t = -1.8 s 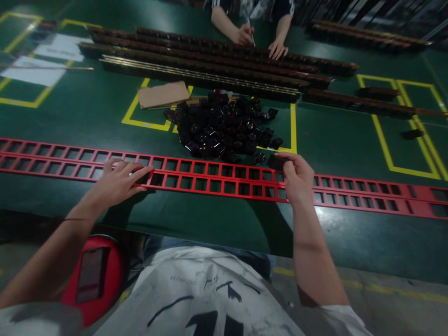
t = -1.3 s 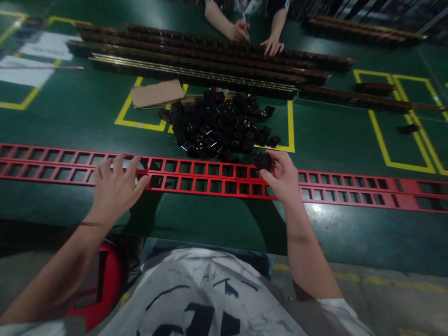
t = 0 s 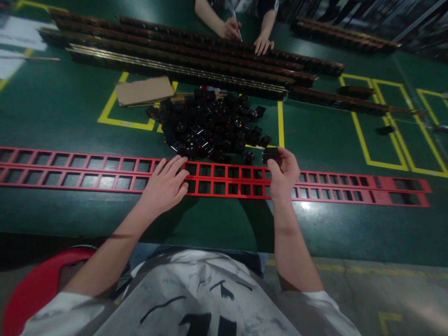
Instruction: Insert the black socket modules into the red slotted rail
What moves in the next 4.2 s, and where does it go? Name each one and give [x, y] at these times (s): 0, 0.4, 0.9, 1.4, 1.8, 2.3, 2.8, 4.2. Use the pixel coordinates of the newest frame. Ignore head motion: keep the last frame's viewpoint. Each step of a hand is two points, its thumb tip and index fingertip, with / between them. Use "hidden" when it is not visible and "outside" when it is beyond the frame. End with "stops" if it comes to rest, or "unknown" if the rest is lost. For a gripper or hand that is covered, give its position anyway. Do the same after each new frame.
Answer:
black socket module: [272, 156] [269, 157] [264, 159] [226, 166] [224, 169] [228, 173] [226, 170] [226, 169]
left hand: [185, 182]/[190, 177] [185, 182]/[180, 176] [184, 183]/[179, 173] [184, 180]/[181, 175] [183, 179]/[180, 173] [218, 182]/[223, 167] [215, 175]/[219, 161] [216, 174]/[219, 160]
right hand: [267, 160]/[275, 148] [266, 161]/[272, 150] [263, 161]/[268, 150] [224, 172]/[222, 157] [222, 175]/[218, 160] [220, 176]/[219, 161] [223, 175]/[221, 163] [225, 175]/[219, 163]

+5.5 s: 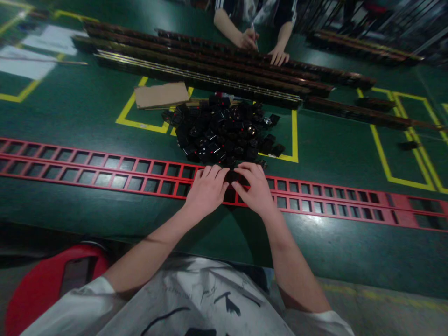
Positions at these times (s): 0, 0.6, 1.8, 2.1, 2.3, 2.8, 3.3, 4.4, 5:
left hand: [225, 182]/[228, 170] [227, 182]/[229, 170] [225, 181]/[230, 170] [223, 175]/[225, 169] [207, 163]/[207, 149] [208, 162]/[206, 154] [213, 162]/[209, 154] [214, 177]/[218, 158] [214, 181]/[224, 166]
right hand: [234, 182]/[231, 170] [235, 181]/[232, 169] [234, 180]/[231, 171] [232, 181]/[231, 171] [233, 181]/[230, 174] [231, 182]/[224, 180] [230, 182]/[224, 178] stops

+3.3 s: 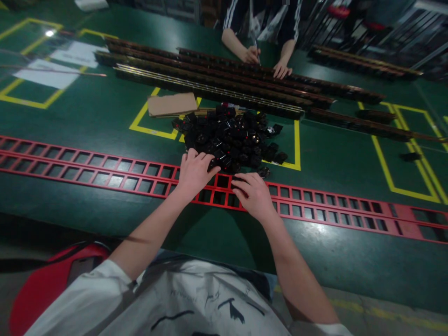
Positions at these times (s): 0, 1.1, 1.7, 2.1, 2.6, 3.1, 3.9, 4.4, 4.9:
black socket module: hidden [220, 175] [223, 179] [226, 180] [230, 180] [234, 180] [234, 180] [232, 179] [228, 179]
left hand: [219, 167]/[215, 160] [220, 182]/[225, 164] [220, 185]/[230, 172] [221, 186]/[232, 173] [219, 186]/[230, 174] [221, 185]/[231, 174] [227, 185]/[232, 176] [225, 183]/[230, 176] [218, 199]/[225, 187]
right hand: [235, 187]/[229, 183] [234, 187]/[231, 183] [235, 188]/[232, 183] [235, 188]/[232, 183] [234, 187]/[232, 182] [234, 186]/[233, 182] [233, 187]/[232, 182] [233, 185]/[235, 175] [233, 187]/[233, 176]

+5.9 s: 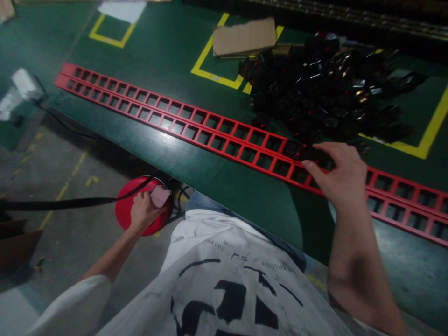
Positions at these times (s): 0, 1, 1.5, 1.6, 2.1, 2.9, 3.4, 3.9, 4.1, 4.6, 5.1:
black socket module: [317, 157] [314, 157] [316, 156] [315, 156] [315, 156] [310, 157] [308, 155] [309, 156] stops
smartphone: [156, 199] [178, 219] [174, 216] [164, 209] [141, 202] [146, 206] stops
left hand: [164, 205]/[152, 196] [175, 225]/[176, 205] [181, 224]/[171, 205] [173, 216]/[160, 201] [154, 203]/[134, 195] [284, 153]/[289, 141] [278, 135]/[288, 121] [276, 124]/[283, 126] [277, 135]/[284, 137] [280, 148]/[288, 132] [270, 151]/[293, 129]

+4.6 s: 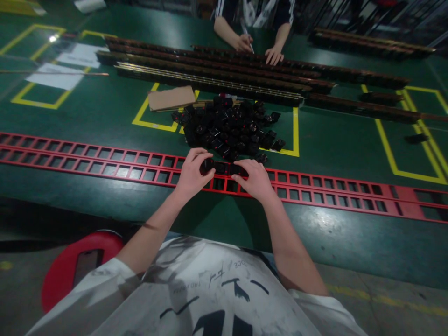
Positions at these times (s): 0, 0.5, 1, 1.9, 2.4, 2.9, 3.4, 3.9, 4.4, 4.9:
black socket module: [236, 170] [236, 170] [236, 169] [237, 170] [237, 170] [239, 170] [250, 167] stops
black socket module: [206, 166] [206, 167] [208, 168] [210, 167] [211, 166] [214, 167] [220, 166] [225, 165] stops
black socket module: hidden hidden hidden hidden hidden hidden hidden [191, 141] [192, 141] [203, 160]
left hand: [211, 168]/[212, 156] [206, 172]/[215, 154] [209, 173]/[218, 158] [207, 170]/[214, 162] [208, 170]/[213, 162] [211, 171]/[218, 161] [227, 167]/[233, 158] [192, 146]/[192, 137] [194, 147]/[194, 130] [205, 164]/[207, 151]
right hand: [234, 174]/[232, 164] [234, 174]/[232, 164] [233, 174]/[232, 164] [233, 174]/[232, 164] [233, 174]/[232, 165] [238, 174]/[236, 165] [251, 172]/[248, 161] stops

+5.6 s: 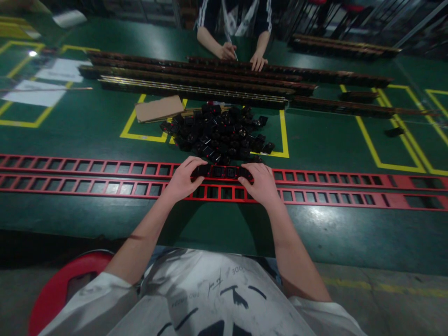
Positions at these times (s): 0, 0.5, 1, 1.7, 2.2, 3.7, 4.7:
black socket module: hidden hidden hidden hidden hidden [202, 153] [180, 152]
left hand: [201, 175]/[208, 164] [202, 176]/[209, 163] [203, 176]/[209, 164] [205, 173]/[210, 162] [206, 174]/[209, 164] [207, 160]/[205, 144] [167, 143]/[178, 146]

